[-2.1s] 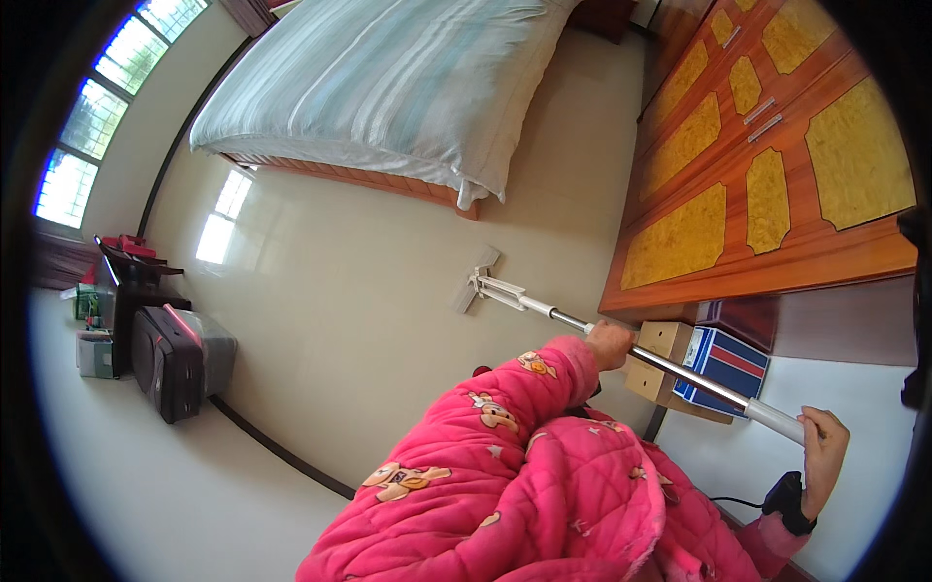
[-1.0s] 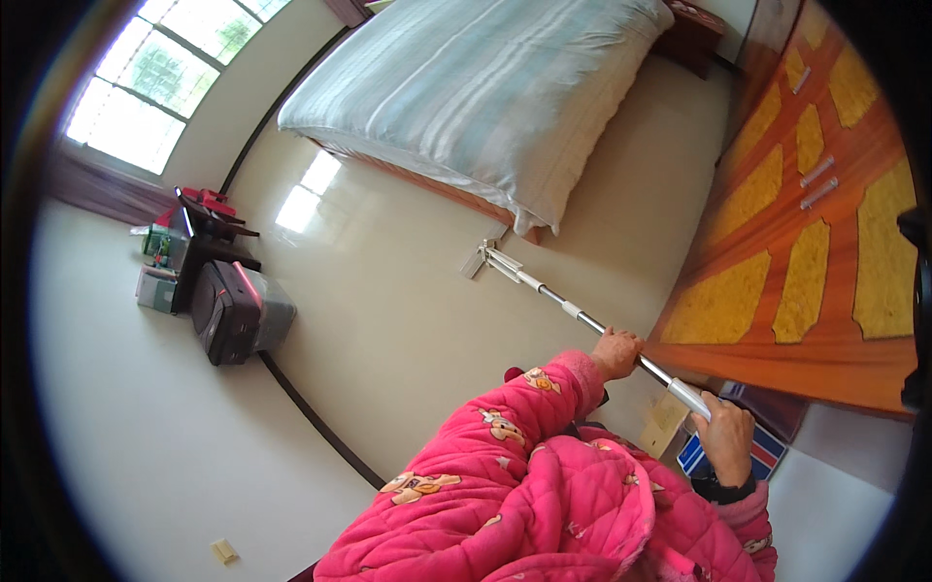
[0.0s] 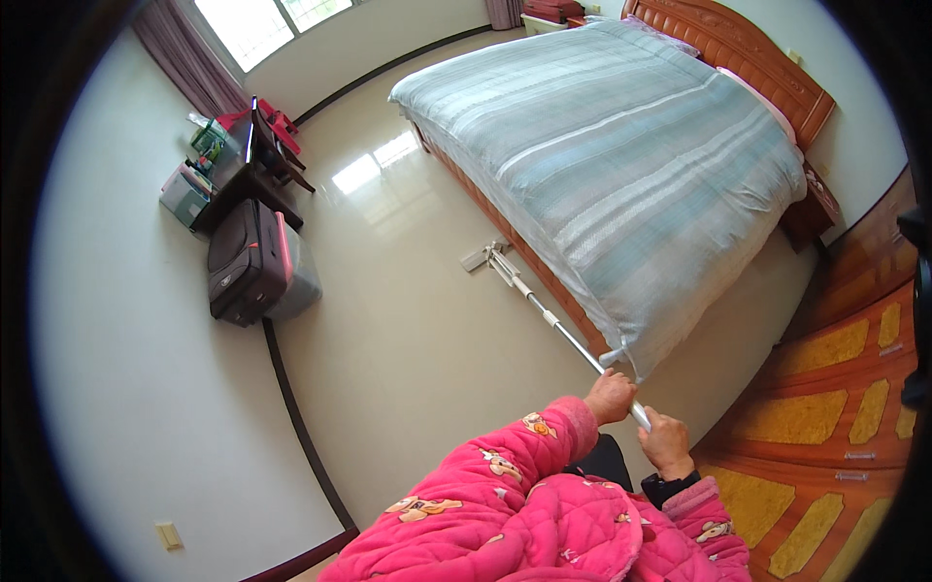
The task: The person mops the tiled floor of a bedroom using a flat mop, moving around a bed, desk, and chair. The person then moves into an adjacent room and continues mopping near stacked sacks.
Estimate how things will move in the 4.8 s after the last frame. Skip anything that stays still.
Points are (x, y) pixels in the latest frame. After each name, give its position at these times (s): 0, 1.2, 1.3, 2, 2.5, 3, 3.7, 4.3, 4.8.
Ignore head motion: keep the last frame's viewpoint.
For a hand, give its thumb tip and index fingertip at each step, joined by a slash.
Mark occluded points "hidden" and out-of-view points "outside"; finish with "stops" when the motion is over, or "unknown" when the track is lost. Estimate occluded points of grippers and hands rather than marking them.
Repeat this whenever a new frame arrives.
flat mop with metal handle: (553, 320) (428, 151) (412, 138) (361, 91) (342, 95) (320, 88) (327, 65) (332, 56) (353, 40)
left hand: (624, 404)/(625, 399) (485, 193)/(487, 186) (465, 176)/(464, 169) (377, 120)/(374, 115) (346, 124)/(345, 119) (323, 112)/(322, 108) (317, 88)/(318, 84) (321, 77)/(322, 74) (346, 59)/(348, 56)
right hand: (641, 429)/(648, 412) (480, 182)/(478, 168) (458, 166)/(451, 155) (353, 114)/(352, 114) (320, 123)/(323, 120) (295, 113)/(296, 110) (292, 85)/(294, 85) (298, 77)/(299, 76) (325, 55)/(323, 54)

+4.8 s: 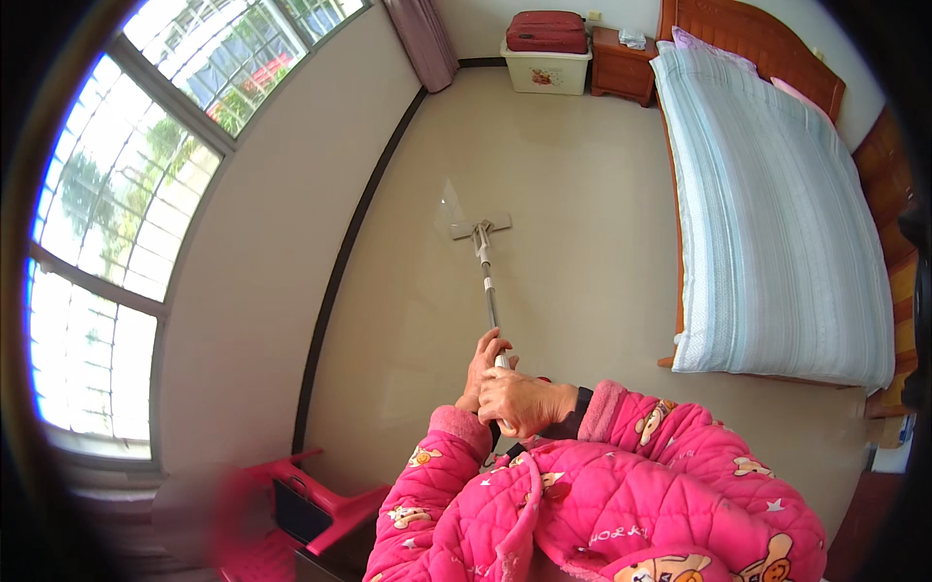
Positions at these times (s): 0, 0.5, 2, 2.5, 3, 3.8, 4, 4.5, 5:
flat mop with metal handle: (489, 288) (478, 181) (696, 406) (721, 333) (711, 233) (707, 137) (699, 125) (678, 79) (679, 52)
left hand: (514, 361)/(508, 347) (490, 279)/(472, 243) (657, 476)/(663, 471) (697, 395)/(697, 393) (705, 303)/(717, 298) (713, 197)/(716, 195) (709, 182)/(711, 179) (691, 120)/(692, 120) (700, 88)/(698, 85)
right hand: (502, 422)/(495, 424) (524, 229)/(516, 226) outside (771, 517)/(764, 510) (769, 332)/(776, 320) (754, 188)/(752, 183) (744, 170)/(743, 166) (714, 92)/(711, 89) (724, 59)/(720, 56)

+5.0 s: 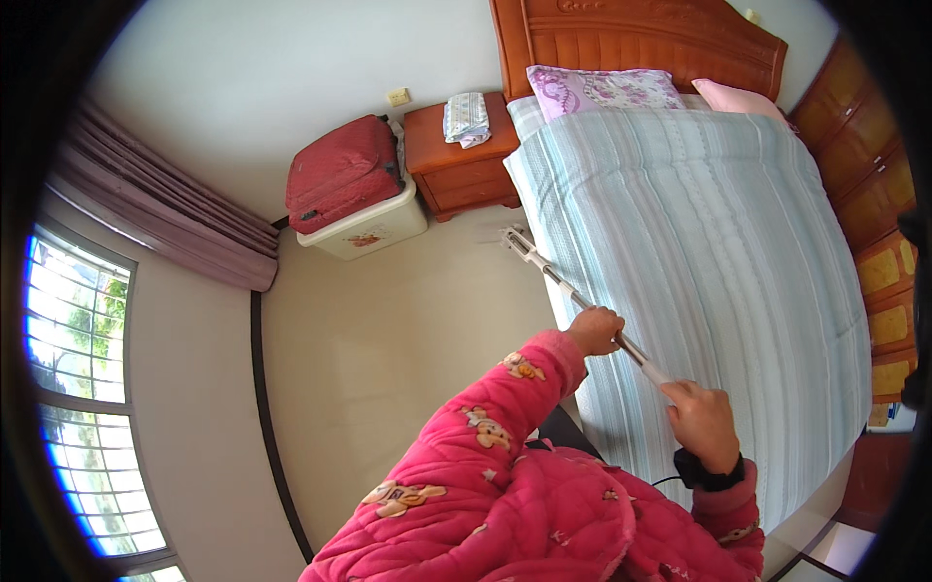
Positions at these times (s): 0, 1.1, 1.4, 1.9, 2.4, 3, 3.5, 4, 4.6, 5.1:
flat mop with metal handle: (572, 292) (473, 221) (415, 224) (341, 228) (315, 292) (319, 405) (291, 390) (352, 382) (361, 355) (265, 349)
left hand: (614, 345)/(611, 336) (526, 259)/(527, 257) (481, 250)/(479, 247) (428, 232)/(422, 227) (402, 277)/(397, 280) (404, 376)/(401, 374) (374, 366)/(373, 364) (434, 391)/(435, 390) (420, 374)/(427, 373) (323, 328)/(328, 324)
right hand: (676, 408)/(671, 391) (567, 273)/(557, 268) (497, 240)/(481, 233) (284, 228)/(283, 234) (252, 335)/(230, 336) (275, 513)/(250, 512) (256, 428)/(250, 402) (400, 553)/(407, 544) (469, 498)/(478, 487) (215, 334)/(212, 327)

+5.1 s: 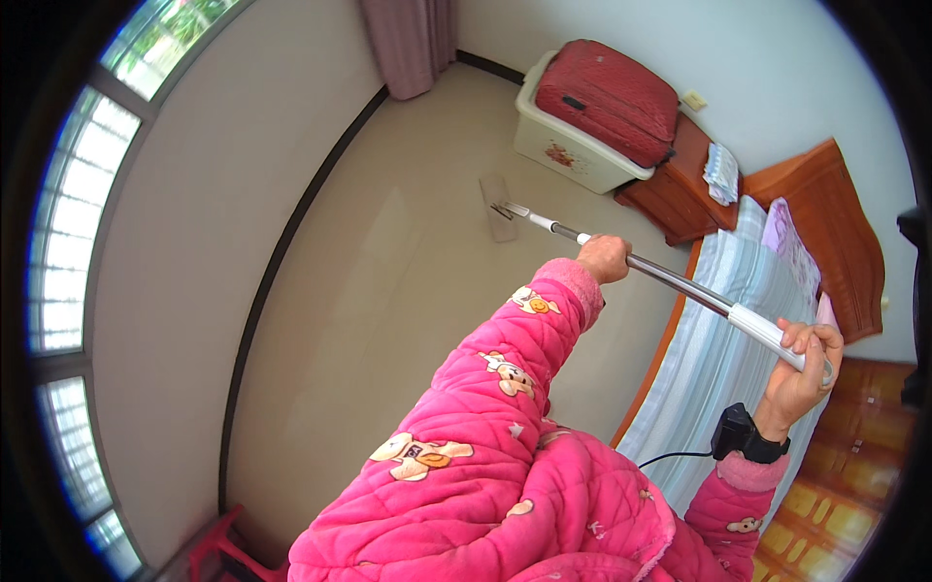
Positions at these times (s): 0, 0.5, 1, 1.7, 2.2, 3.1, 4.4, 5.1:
flat mop with metal handle: (582, 239) (504, 304) (525, 399) (436, 575) (546, 568) (729, 486) (673, 495) (582, 536)
left hand: (620, 264)/(622, 262) (546, 286)/(547, 282) (527, 345)/(528, 343) (475, 491)/(469, 493) (554, 502)/(548, 498) (701, 485)/(700, 481) (661, 463)/(658, 459) (601, 495)/(599, 490)
right hand: (813, 340)/(813, 330) (789, 352)/(793, 340) (757, 438)/(757, 441) outside (736, 560)/(737, 561) outside (782, 548)/(782, 546) outside

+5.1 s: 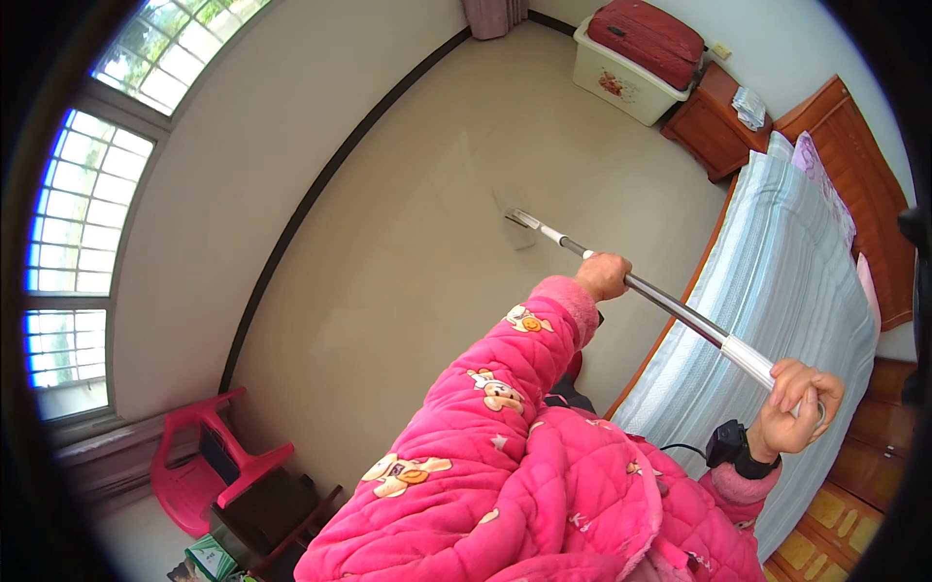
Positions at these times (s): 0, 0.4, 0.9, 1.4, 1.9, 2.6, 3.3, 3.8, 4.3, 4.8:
flat mop with metal handle: (585, 253) (416, 279) (376, 379) (530, 441) (691, 449) (709, 448) (659, 480) (522, 498) (510, 518) (478, 522)
left hand: (618, 286)/(616, 280) (493, 285)/(488, 281) (439, 340)/(433, 337) (560, 405)/(553, 399) (682, 447)/(685, 444) (684, 457)/(684, 451) (667, 465)/(668, 458) (591, 482)/(589, 475) (584, 485)/(584, 479) (554, 487)/(556, 480)
right hand: (810, 391)/(814, 376) (661, 364)/(660, 351) (550, 352)/(542, 360) (758, 462)/(762, 463) outside outside outside outside outside outside

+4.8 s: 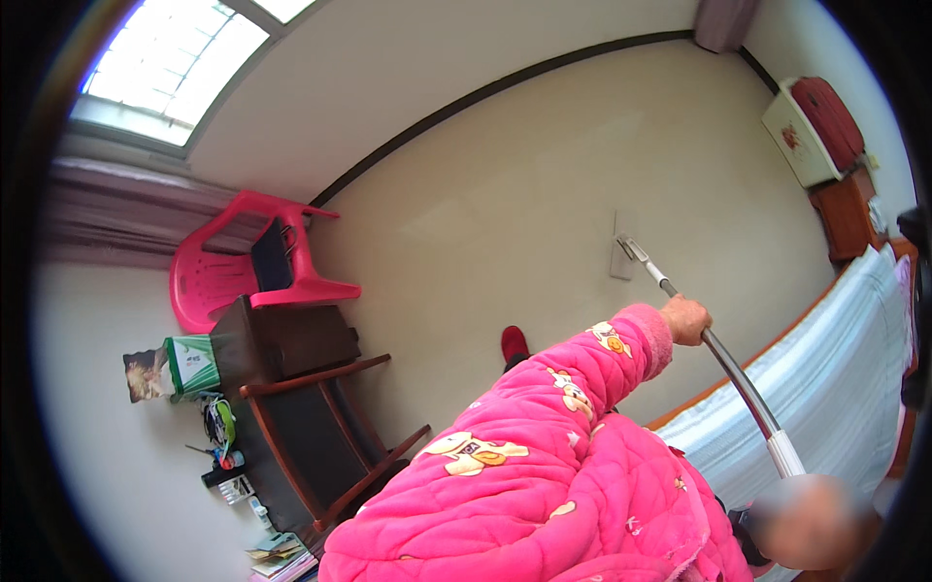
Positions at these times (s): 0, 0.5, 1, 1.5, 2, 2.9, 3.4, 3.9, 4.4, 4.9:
flat mop with metal handle: (673, 292) (474, 257) (402, 344) (519, 408) (650, 399) (713, 515) (702, 473) (677, 438) (633, 447) (554, 457)
left hand: (692, 339)/(694, 334) (561, 283)/(558, 278) (481, 316)/(476, 315) (555, 384)/(549, 374) (643, 418)/(639, 405) (668, 512)/(673, 506) (670, 494)/(671, 487) (672, 437)/(669, 431) (639, 408)/(642, 400) (614, 426)/(614, 417)
right hand: (824, 523)/(836, 512) (644, 471)/(649, 461) (460, 475)/(437, 493) (767, 426)/(772, 430) outside outside outside outside outside outside

